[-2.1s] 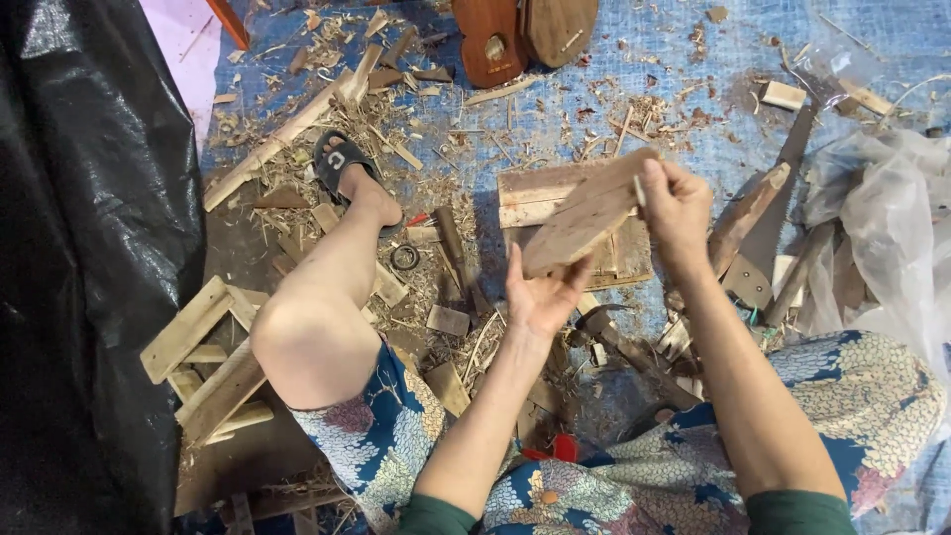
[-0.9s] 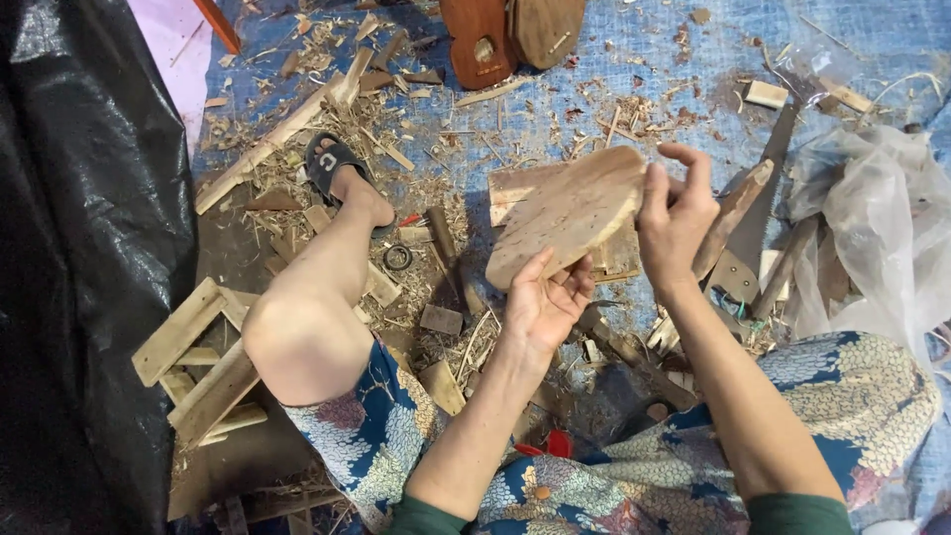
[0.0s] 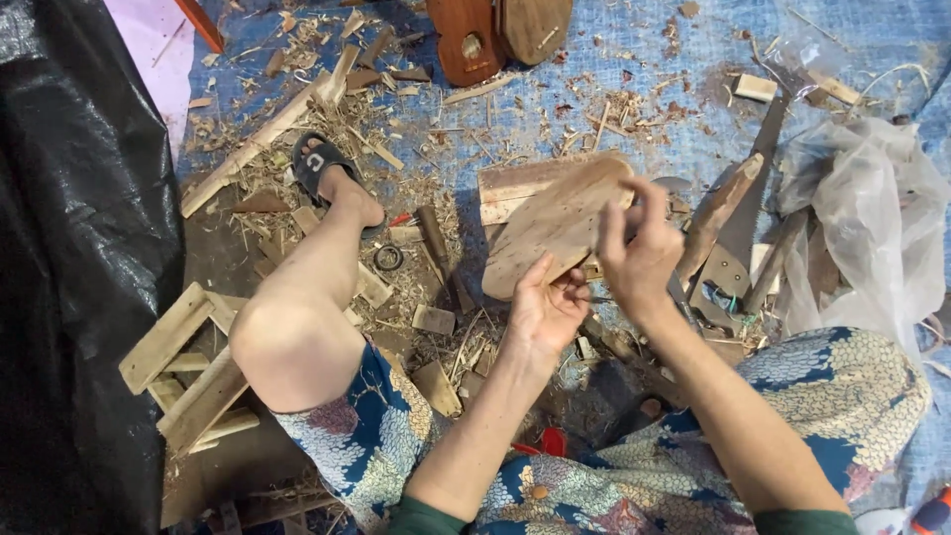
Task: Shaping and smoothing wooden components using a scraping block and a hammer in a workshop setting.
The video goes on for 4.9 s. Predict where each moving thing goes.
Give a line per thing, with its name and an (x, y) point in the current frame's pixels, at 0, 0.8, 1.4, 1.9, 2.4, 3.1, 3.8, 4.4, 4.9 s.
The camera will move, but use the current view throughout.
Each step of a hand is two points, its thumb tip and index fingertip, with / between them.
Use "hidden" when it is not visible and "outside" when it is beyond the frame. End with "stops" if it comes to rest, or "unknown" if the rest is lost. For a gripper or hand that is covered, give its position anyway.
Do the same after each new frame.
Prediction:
round wooden disc: (559, 224) (548, 176) (557, 159) (566, 156) (579, 157) (581, 181) (570, 197) (580, 251) (552, 221)
small piece of sandpaper: (626, 213) (634, 218) (643, 238) (651, 254) (677, 248) (679, 254) (675, 252) (671, 251) (678, 202)
left hand: (549, 251)/(562, 260) (569, 235)/(568, 230) (584, 250)/(566, 231) (582, 252)/(569, 234) (585, 257)/(579, 237) (483, 214)/(464, 171) (488, 210)/(477, 193) (517, 246)/(514, 214) (525, 236)/(522, 215)
right hand: (624, 188)/(630, 175) (636, 212)/(632, 214) (618, 221)/(626, 228) (641, 207)/(644, 213) (666, 203)/(664, 202) (669, 216)/(667, 203) (653, 226)/(656, 220) (667, 220)/(666, 213) (701, 173)/(666, 168)

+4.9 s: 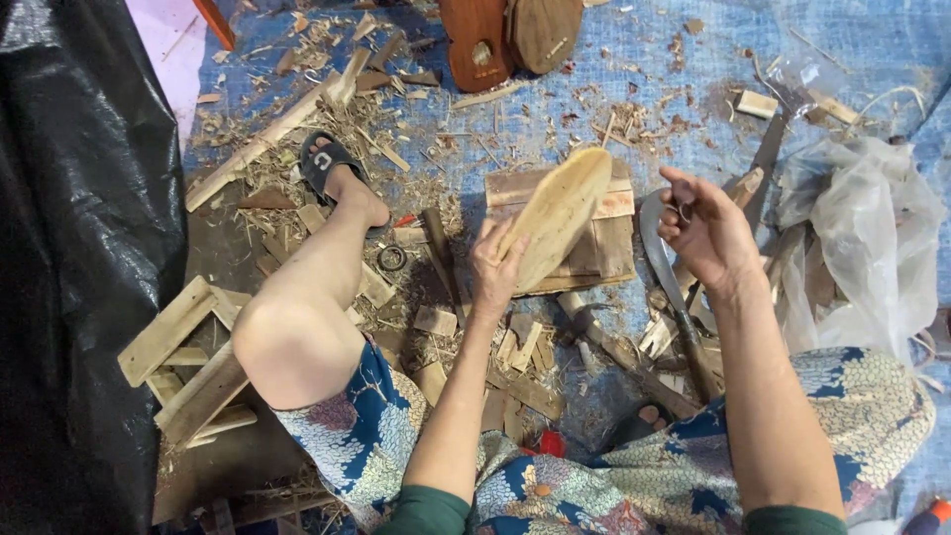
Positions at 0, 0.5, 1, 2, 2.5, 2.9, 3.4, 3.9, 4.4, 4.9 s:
round wooden disc: (554, 220) (571, 220) (572, 222) (573, 228) (575, 229) (581, 221) (578, 229) (575, 230) (587, 225) (579, 227)
small piece of sandpaper: (678, 202) (655, 206) (595, 197) (608, 203) (610, 201) (617, 193) (612, 204) (607, 203) (631, 182) (618, 192)
left hand: (527, 234)/(525, 213) (546, 248)/(544, 224) (559, 250)/(569, 215) (564, 248)/(575, 216) (567, 248)/(579, 218) (568, 244)/(581, 211) (568, 251)/(583, 214) (568, 251)/(580, 224) (568, 247)/(581, 211) (558, 252)/(570, 223)
right hand: (700, 174)/(666, 169) (652, 188)/(650, 186) (596, 182)/(606, 172) (608, 183)/(604, 166) (607, 182)/(603, 165) (619, 178)/(618, 160) (611, 185)/(608, 174) (606, 186)/(601, 171) (623, 174)/(624, 159) (605, 182)/(597, 175)

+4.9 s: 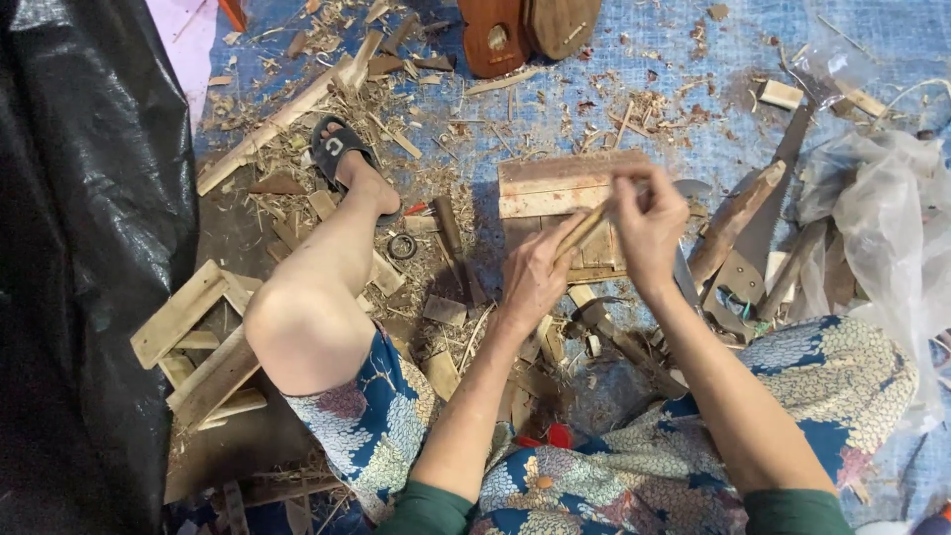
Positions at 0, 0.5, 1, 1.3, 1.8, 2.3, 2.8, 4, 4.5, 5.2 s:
small piece of sandpaper: (630, 190) (632, 183) (616, 200) (615, 193) (645, 184) (637, 176) (631, 180) (653, 185) stops
right hand: (616, 180)/(609, 173) (623, 175)/(609, 164) (616, 176)/(605, 170) (619, 174)/(607, 167) (639, 177)/(635, 163) (638, 163)/(627, 158) (635, 167)/(623, 159) (651, 177)/(642, 163) stops

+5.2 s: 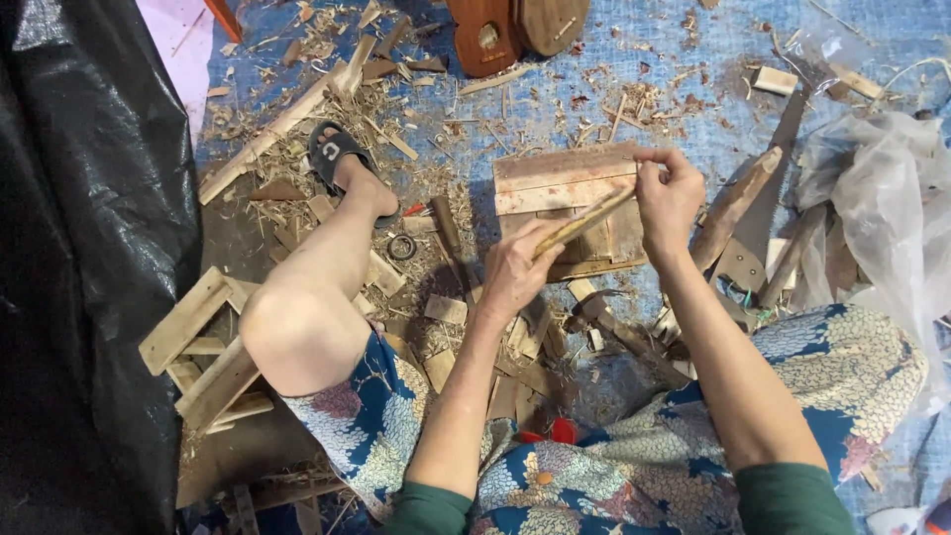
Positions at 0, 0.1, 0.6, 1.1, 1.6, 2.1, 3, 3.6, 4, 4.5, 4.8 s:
round wooden disc: (585, 221) (581, 224) (583, 219) (583, 220) (582, 220) (583, 221) (591, 218) (559, 201) (546, 188) (539, 184) (531, 183)
small piece of sandpaper: (649, 174) (639, 183) (643, 184) (651, 174) (645, 180) (640, 181) (659, 184) (704, 182) (696, 182) (661, 188) (657, 186)
left hand: (560, 248)/(567, 228) (557, 248)/(566, 226) (552, 246)/(561, 223) (553, 249)/(561, 226) (555, 249)/(563, 226) (561, 247)/(569, 223) (565, 246)/(570, 223) (506, 214)/(498, 210) (484, 214)/(474, 208) (465, 205)/(469, 203) (460, 205)/(467, 206)
right hand: (649, 170)/(633, 156) (640, 173)/(624, 160) (646, 178)/(643, 177) (647, 169)/(643, 159) (645, 170)/(633, 159) (636, 168)/(620, 155) (656, 174)/(647, 160) (706, 164)/(705, 164) (695, 164)/(693, 166) (658, 172)/(654, 169) (652, 178)/(646, 166)

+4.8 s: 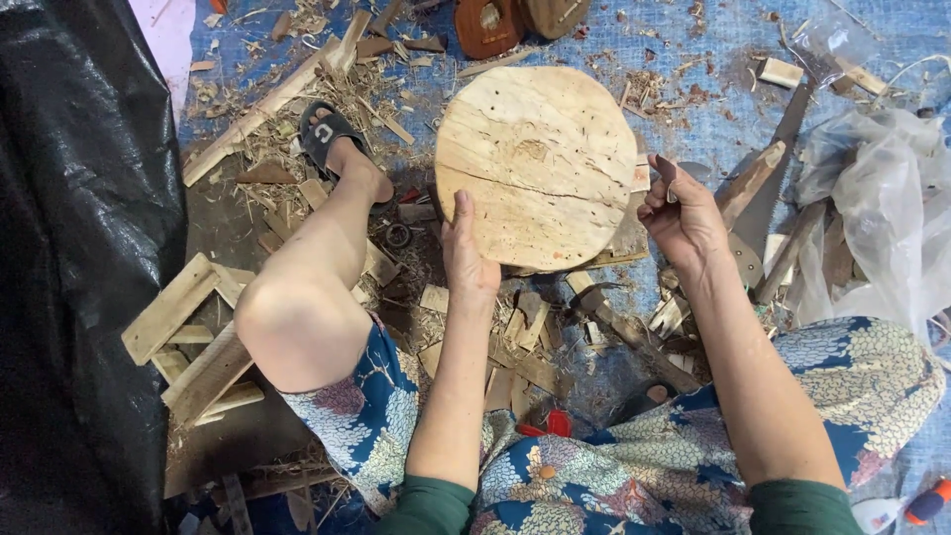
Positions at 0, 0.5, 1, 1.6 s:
round wooden disc: (535, 168) (578, 188) (592, 211) (600, 215)
small piece of sandpaper: (664, 174) (660, 176) (641, 175) (654, 161)
left hand: (461, 190)/(467, 191) (554, 218)/(553, 203) (579, 238)/(580, 211) (581, 241)/(592, 204)
right hand: (660, 166)/(654, 153) (664, 160)/(660, 154) (637, 154)/(641, 149) (648, 156)/(641, 142)

